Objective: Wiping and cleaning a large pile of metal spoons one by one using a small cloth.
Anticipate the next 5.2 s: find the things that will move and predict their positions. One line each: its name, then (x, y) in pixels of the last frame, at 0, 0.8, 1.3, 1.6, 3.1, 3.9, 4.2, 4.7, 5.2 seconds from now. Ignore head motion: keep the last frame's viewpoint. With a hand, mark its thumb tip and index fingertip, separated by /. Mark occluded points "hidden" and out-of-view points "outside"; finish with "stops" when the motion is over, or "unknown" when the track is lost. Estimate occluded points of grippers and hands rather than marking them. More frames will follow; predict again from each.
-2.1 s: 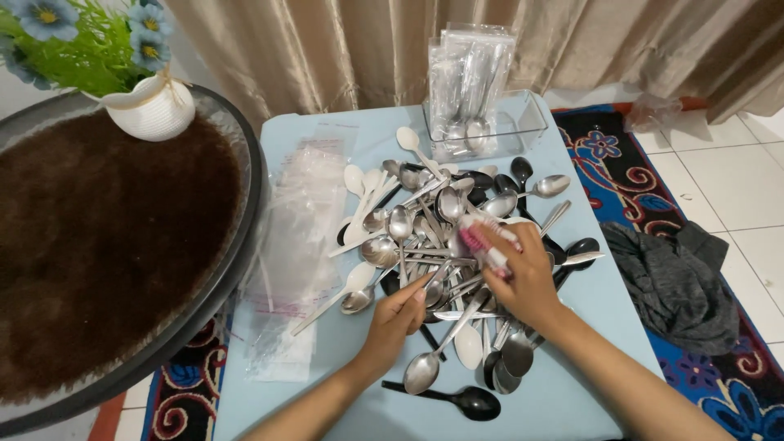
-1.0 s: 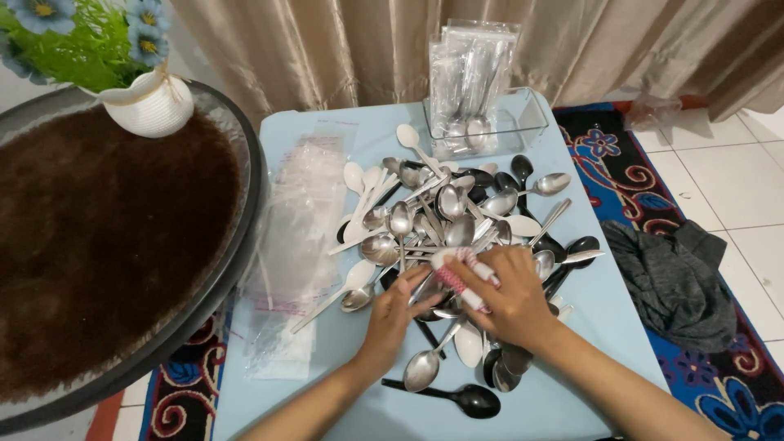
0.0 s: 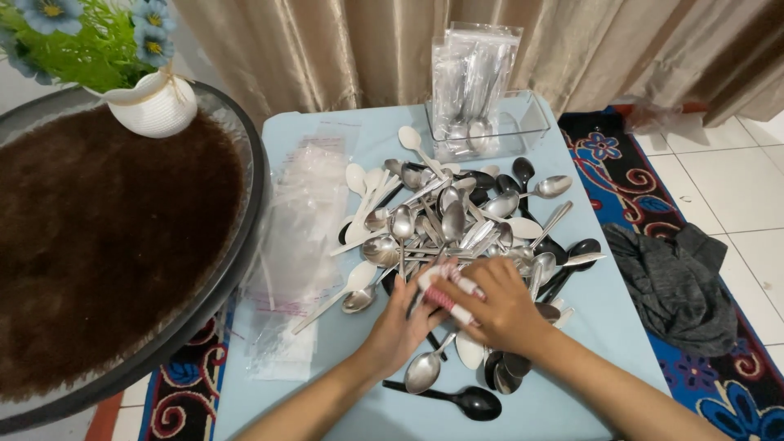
red and white checkered cloth: (447, 292) (439, 309) (471, 262) (491, 242) (467, 261) (480, 245) (462, 263) (455, 268) (456, 271)
metal spoon: (442, 255) (440, 258) (450, 268) (454, 271) (443, 266) stops
left hand: (399, 275)/(442, 258) (398, 274)/(439, 256) (440, 300)/(448, 271) (436, 301)/(447, 272) (425, 295)/(439, 273) (428, 299)/(436, 271) (425, 297)/(432, 271) (423, 295)/(430, 268) (427, 296)/(436, 272)
right hand: (442, 311)/(439, 281) (438, 327)/(428, 303) (464, 285)/(464, 253) (494, 259)/(484, 226) (464, 282)/(459, 250) (473, 266)/(475, 235) (465, 282)/(456, 252) (459, 289)/(448, 256) (461, 289)/(451, 257)

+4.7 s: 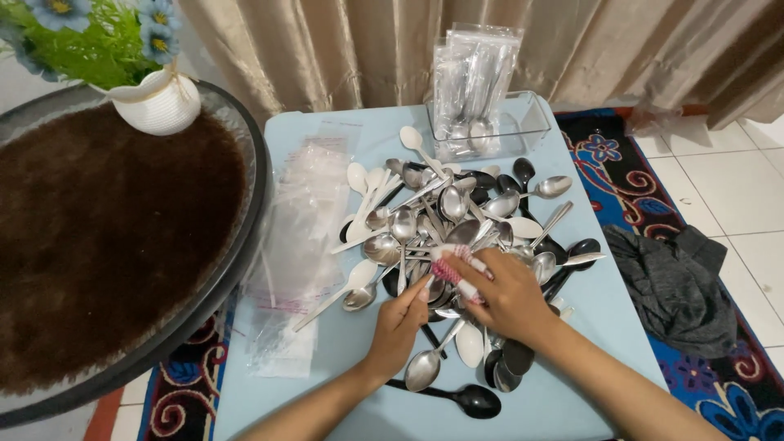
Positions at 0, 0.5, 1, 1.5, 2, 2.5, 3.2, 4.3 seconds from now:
red and white checkered cloth: (456, 267) (456, 270) (448, 281) (443, 300) (443, 299) (444, 297) (447, 291) (475, 249)
metal spoon: (440, 267) (442, 269) (440, 262) (428, 250) (432, 246) (430, 248) (437, 250) (446, 266)
left hand: (423, 294)/(430, 267) (427, 295)/(437, 271) (418, 287)/(438, 268) (407, 281)/(430, 253) (402, 277)/(435, 249) (402, 276)/(435, 250) (409, 280)/(444, 257) (438, 302)/(441, 269)
right hand: (459, 288)/(449, 255) (461, 289)/(451, 256) (453, 295)/(444, 267) (448, 319)/(433, 290) (448, 317)/(435, 290) (447, 316)/(436, 287) (447, 311)/(440, 279) (474, 270)/(472, 236)

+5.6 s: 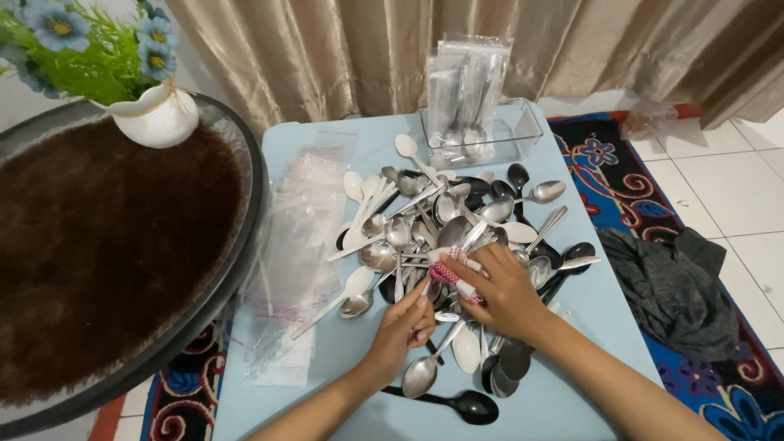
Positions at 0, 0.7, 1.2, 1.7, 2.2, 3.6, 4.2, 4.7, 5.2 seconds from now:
red and white checkered cloth: (452, 269) (473, 247) (464, 258) (447, 274) (440, 295) (426, 319) (436, 306) (437, 308) (430, 322)
left hand: (425, 300)/(430, 273) (428, 303)/(435, 275) (426, 302)/(432, 274) (424, 297)/(426, 269) (421, 297)/(434, 287) (391, 284)/(430, 260) stops
right hand: (458, 290)/(447, 257) (473, 268)/(467, 236) (467, 277)/(458, 245) (455, 292)/(444, 259) (445, 312)/(433, 279) (435, 328)/(416, 311) (437, 323)/(430, 299) (436, 326)/(428, 300) (435, 331)/(418, 313)

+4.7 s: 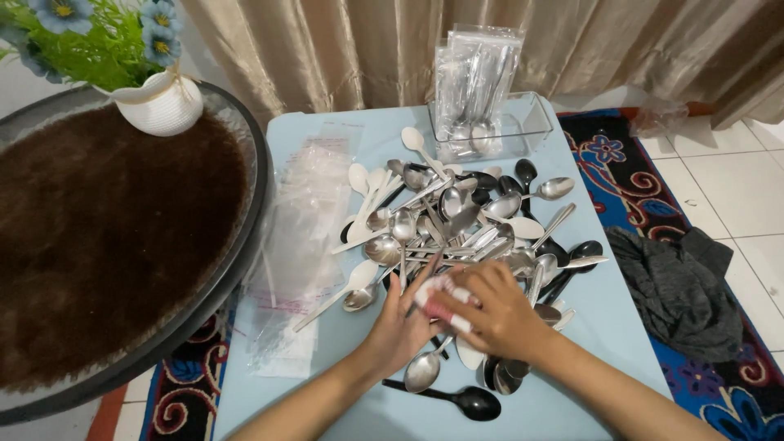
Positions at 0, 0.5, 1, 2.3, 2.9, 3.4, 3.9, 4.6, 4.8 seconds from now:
red and white checkered cloth: (442, 303) (435, 317) (451, 288) (468, 265) (467, 265) (522, 218) (477, 247) (472, 249) (481, 241)
metal spoon: (440, 255) (439, 258) (448, 269) (444, 269) (445, 269) (448, 260) (448, 270) stops
left hand: (395, 273)/(439, 256) (397, 272)/(438, 257) (430, 295)/(456, 281) (437, 303)/(437, 267) (437, 305)/(440, 268) (416, 289)/(434, 269) (432, 296)/(443, 270) stops
right hand: (441, 321)/(433, 294) (441, 326)/(423, 307) (450, 311)/(445, 278) (464, 282)/(461, 251) (469, 278)/(462, 249) (520, 233)/(518, 204) (484, 262)/(470, 241) (464, 269)/(462, 251) (482, 256)/(478, 233)

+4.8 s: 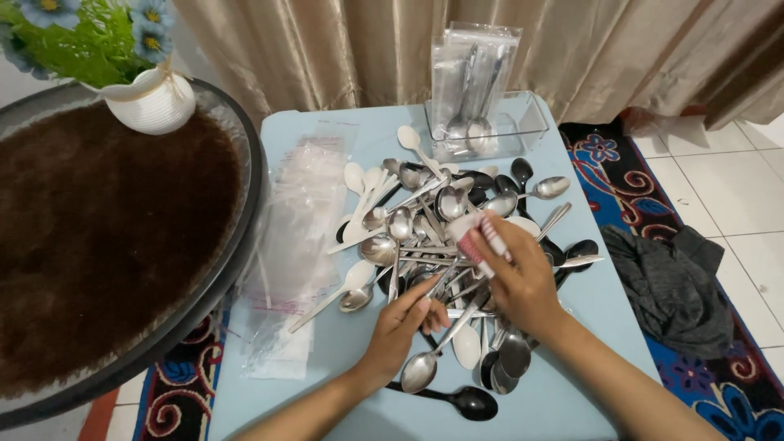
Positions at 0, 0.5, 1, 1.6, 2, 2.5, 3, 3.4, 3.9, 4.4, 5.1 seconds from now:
red and white checkered cloth: (478, 241) (469, 264) (485, 241) (463, 302) (461, 269) (456, 277) (452, 278) (451, 282) (472, 281) stops
metal spoon: (445, 272) (442, 266) (445, 269) (433, 261) (459, 279) (475, 281) (470, 280) (470, 282) (492, 248) (469, 163) (463, 157)
clear plastic sleeve: hidden hidden hidden hidden hidden hidden hidden hidden (312, 215) (329, 209) (339, 205)
left hand: (428, 301)/(440, 272) (424, 298)/(433, 269) (427, 299)/(436, 269) (407, 288)/(423, 269) (434, 308)/(449, 292) (329, 212)/(274, 182) (338, 191)/(290, 175) (343, 199)/(280, 165) (359, 204)/(317, 144) (390, 190)/(375, 156) (420, 221)/(398, 115)
right hand: (478, 256)/(475, 233) (460, 279)/(460, 253) (483, 265)/(480, 231) (481, 316)/(457, 299) (456, 295)/(445, 281) (463, 284)/(458, 267) (462, 289)/(454, 271) (464, 291)/(454, 273) (476, 252)/(471, 246) (470, 155)/(453, 163) (462, 149)/(457, 152)

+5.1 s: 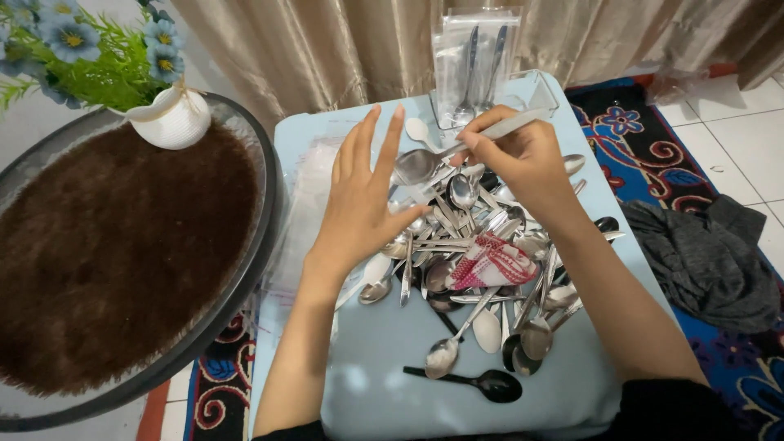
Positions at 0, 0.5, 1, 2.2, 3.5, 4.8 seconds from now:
metal spoon: (466, 145) (447, 168) (439, 178) (420, 197) hidden hidden
clear plastic sleeve: (349, 202) (340, 202) (346, 194) (416, 192) (430, 191) (364, 193)
left hand: (430, 211)/(398, 110) (422, 208)/(441, 134) (442, 193)/(481, 181) (393, 187)/(381, 157) (436, 225)/(458, 152) (406, 217)/(390, 150)
right hand: (463, 138)/(459, 140) (458, 159)/(436, 161) (433, 179)/(438, 149) (443, 204)/(425, 154) (451, 210)/(441, 197) (473, 163)/(454, 149)

